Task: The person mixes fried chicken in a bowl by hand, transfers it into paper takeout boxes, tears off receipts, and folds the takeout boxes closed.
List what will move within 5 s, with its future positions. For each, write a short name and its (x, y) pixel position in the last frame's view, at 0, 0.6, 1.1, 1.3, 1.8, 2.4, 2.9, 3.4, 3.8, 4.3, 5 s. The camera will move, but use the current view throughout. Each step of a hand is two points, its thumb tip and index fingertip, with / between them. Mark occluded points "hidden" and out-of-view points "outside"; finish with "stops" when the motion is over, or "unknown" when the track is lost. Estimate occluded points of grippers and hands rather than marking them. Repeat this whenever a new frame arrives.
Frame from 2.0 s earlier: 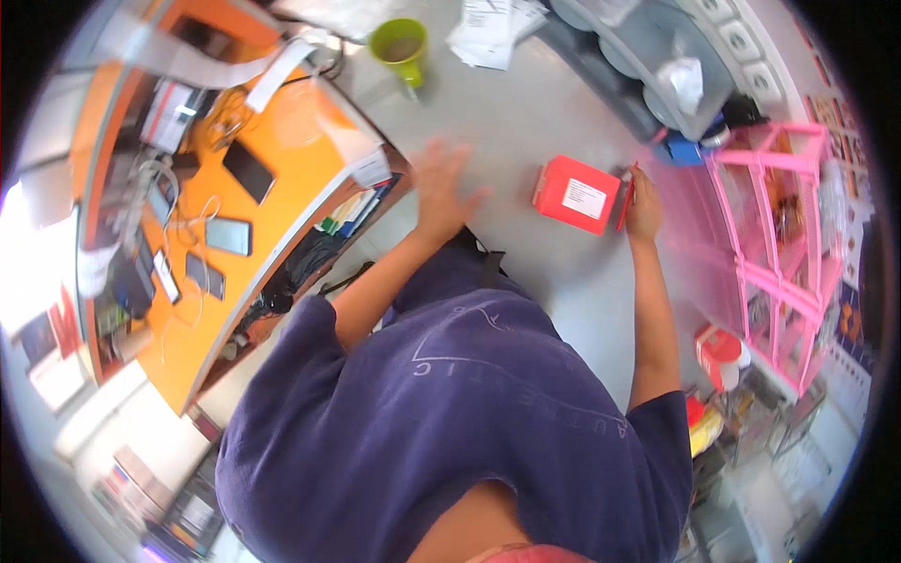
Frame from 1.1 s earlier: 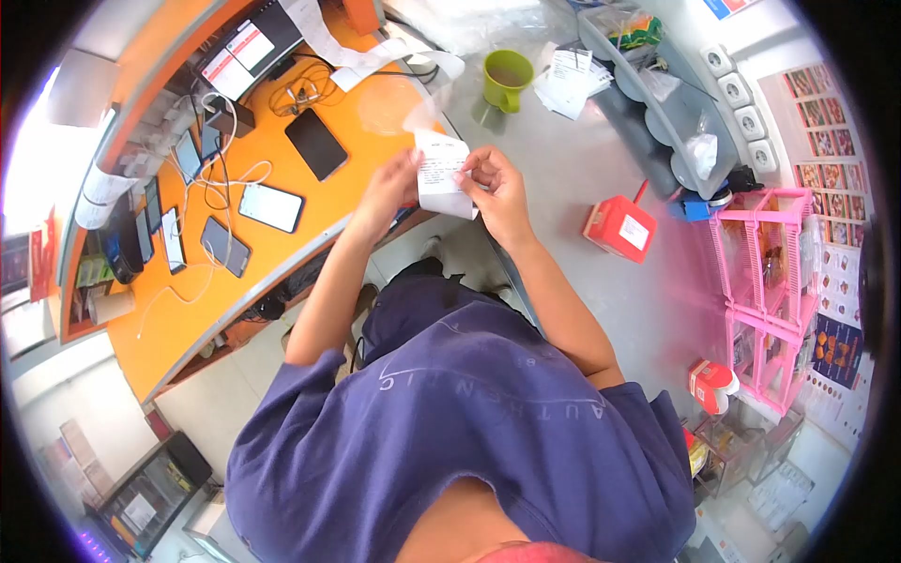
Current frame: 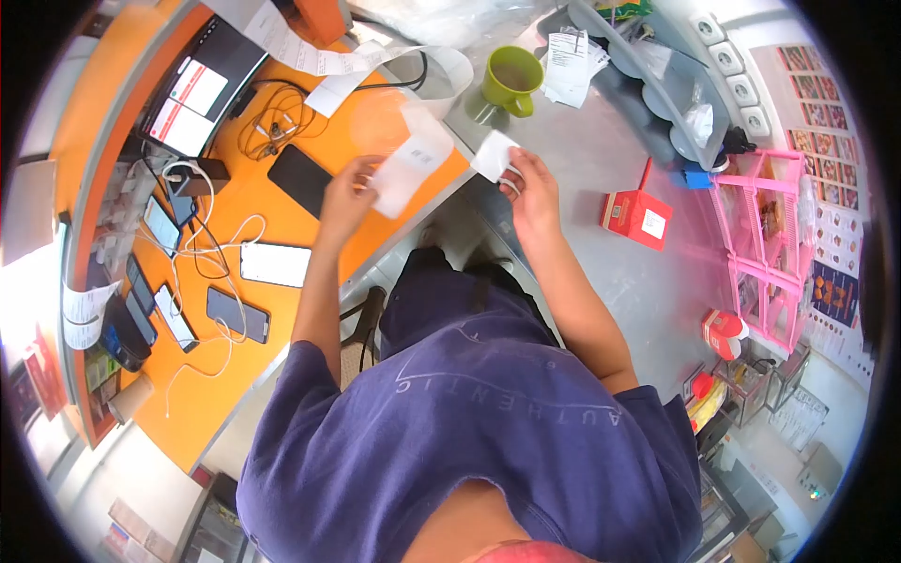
red takeout box of fried chicken: (724, 334) (724, 334) (724, 334) (724, 334) (724, 334) (700, 298) (681, 287) stops
small white receipt slip: (494, 155) (562, 257) (621, 370) (631, 390) (687, 366) (695, 366) (711, 342) (533, 265) (443, 163) (430, 150) hidden
long white receipt strip: (425, 141) (576, 135) (576, 135) (576, 135) (576, 135) (576, 135) (509, 154) (464, 169) (423, 153) (459, 145) (464, 145)
clear plastic bag: (380, 129) (361, 64) (727, 98) (729, 129) hidden hidden hidden hidden hidden hidden hidden
left hand: (377, 186)/(379, 161) (354, 89)/(338, 77) (727, 95)/(711, 73) (746, 126)/(730, 99) (713, 349)/(733, 313) (696, 325)/(701, 290) (650, 319)/(655, 301) (411, 204)/(409, 199) (410, 149)/(420, 141) (400, 154)/(421, 157) (671, 308)/(701, 262)
right hand: (511, 158)/(510, 156) (593, 258)/(587, 258) (637, 380)/(634, 378) (648, 402)/(644, 399) (695, 376)/(691, 372) (703, 372)/(702, 369) (717, 356)/(720, 348) (560, 286)/(553, 274) (469, 179)/(460, 165) (482, 205)/(491, 161) (676, 336)/(702, 328)

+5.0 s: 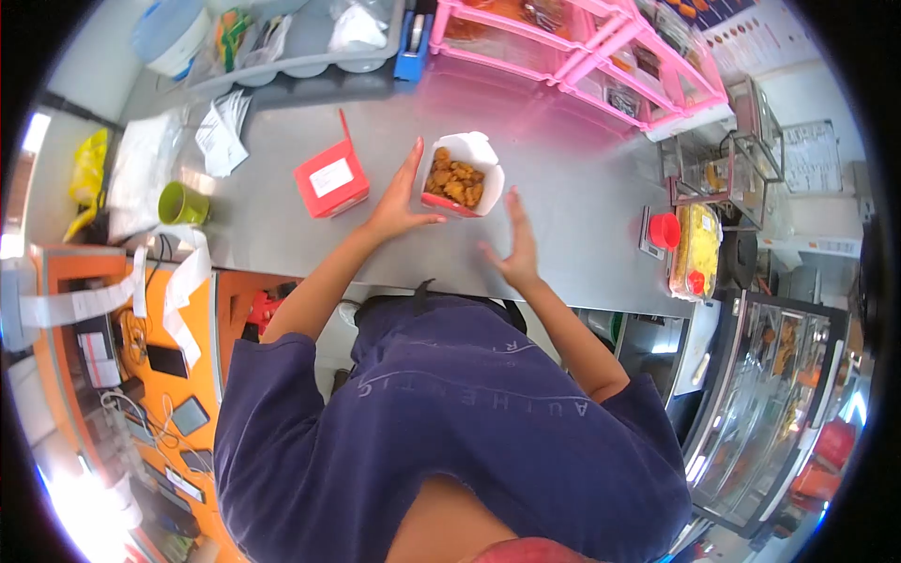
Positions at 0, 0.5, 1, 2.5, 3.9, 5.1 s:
red takeout box of fried chicken: (459, 177) (460, 181) (458, 175) (452, 213) (444, 217) (444, 221)
left hand: (444, 218)/(417, 144) (436, 209)/(447, 169) (446, 177)/(441, 142) (451, 191)/(458, 167) (438, 208)/(439, 203) (436, 213)/(446, 186)
right hand: (488, 238)/(514, 197) (458, 219)/(467, 188) (463, 189)/(494, 175) (477, 202)/(493, 182) (450, 216)/(459, 217) (472, 206)/(471, 214)

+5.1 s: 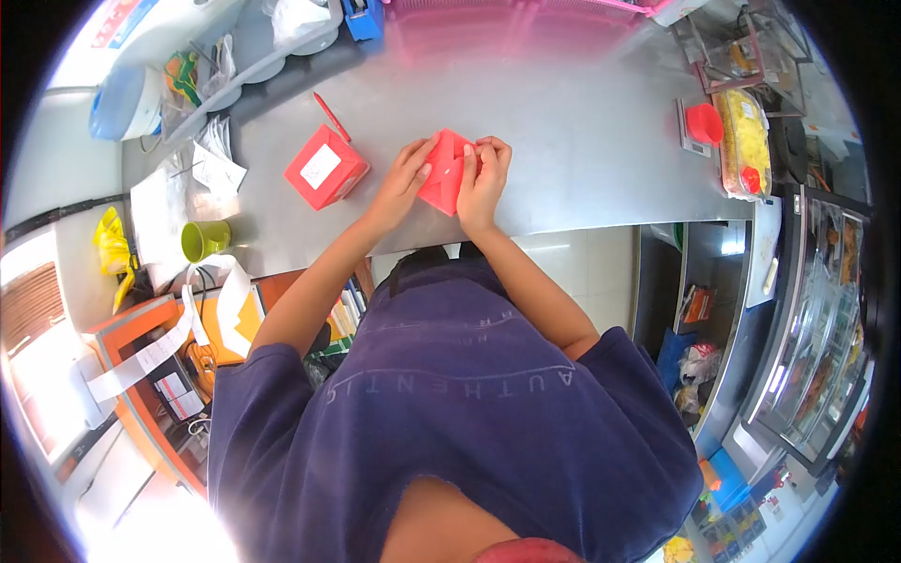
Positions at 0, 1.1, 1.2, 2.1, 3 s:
left hand: (432, 167)/(436, 135) (440, 178)/(448, 143) (440, 176)/(450, 142) (441, 152)/(445, 119) (450, 166)/(443, 124)
right hand: (469, 148)/(471, 156) (464, 144)/(468, 149) (461, 145)/(464, 149) (473, 143)/(471, 132) (465, 177)/(482, 150)

